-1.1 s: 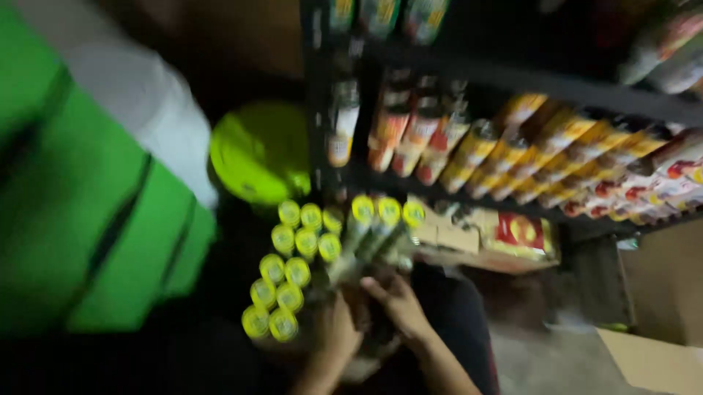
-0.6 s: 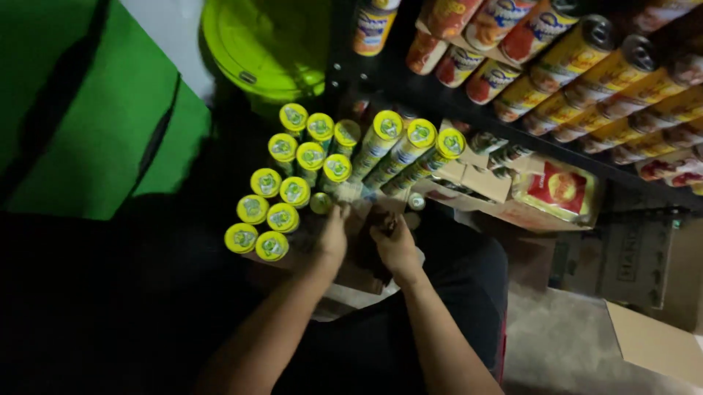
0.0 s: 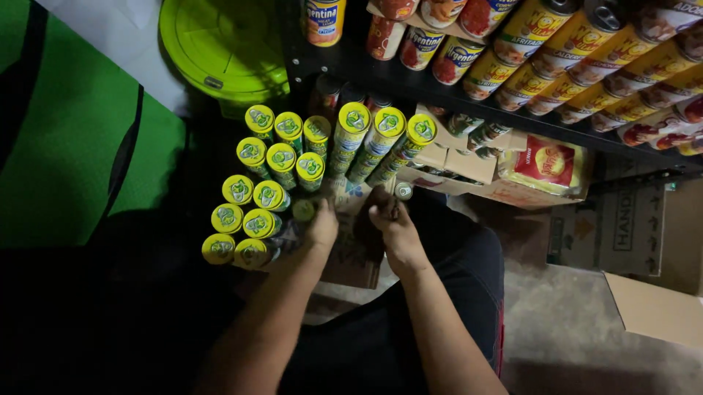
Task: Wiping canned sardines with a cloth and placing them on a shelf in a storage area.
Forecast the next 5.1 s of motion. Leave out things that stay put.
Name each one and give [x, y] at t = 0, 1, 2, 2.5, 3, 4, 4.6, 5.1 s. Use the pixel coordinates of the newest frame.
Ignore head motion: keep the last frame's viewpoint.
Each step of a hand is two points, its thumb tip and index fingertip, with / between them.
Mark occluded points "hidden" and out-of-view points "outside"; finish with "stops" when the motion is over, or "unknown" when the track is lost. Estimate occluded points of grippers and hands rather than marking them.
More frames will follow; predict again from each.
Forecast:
green sardine can with yellow lid: [304, 212] [345, 220] [326, 227] [327, 217] [328, 207] [331, 217] [322, 200] [336, 216]
dark brown cloth: [372, 217] [366, 225] [339, 216] [330, 216] [342, 208] [347, 216] [328, 238] [413, 230]
left hand: [329, 218]/[324, 212] [344, 200]/[338, 189] [317, 193]/[341, 185] [311, 179]/[339, 174] [321, 182]/[343, 177] [335, 194]/[340, 201] [314, 172]/[327, 174] [368, 231]/[351, 180]
right hand: [374, 208]/[380, 198] [363, 212]/[377, 182] [334, 223]/[317, 177] [317, 210]/[308, 165] [324, 206]/[324, 153] [347, 233]/[332, 175] [339, 258]/[322, 206] [398, 217]/[419, 195]

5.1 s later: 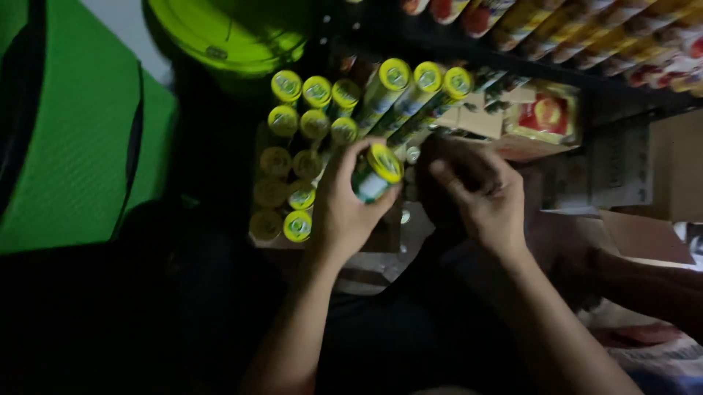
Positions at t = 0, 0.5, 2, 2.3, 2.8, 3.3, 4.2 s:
green sardine can with yellow lid: [376, 173] [363, 180] hidden [381, 173] [373, 173] [367, 172] [373, 190]
dark brown cloth: [446, 181] [396, 196] [395, 202] [401, 204] [403, 192] [430, 201] [402, 220]
left hand: [402, 188]/[377, 140] [379, 184]/[379, 155] [400, 183]/[391, 161] [405, 177]/[399, 162] [401, 184]/[394, 159] [394, 170]/[365, 144] [352, 161]/[366, 155]
right hand: [431, 171]/[448, 147] [409, 216]/[405, 206] [382, 216]/[393, 198] [390, 217]/[397, 192] [392, 211]/[394, 180] [421, 176]/[432, 174] [384, 200]/[389, 188]

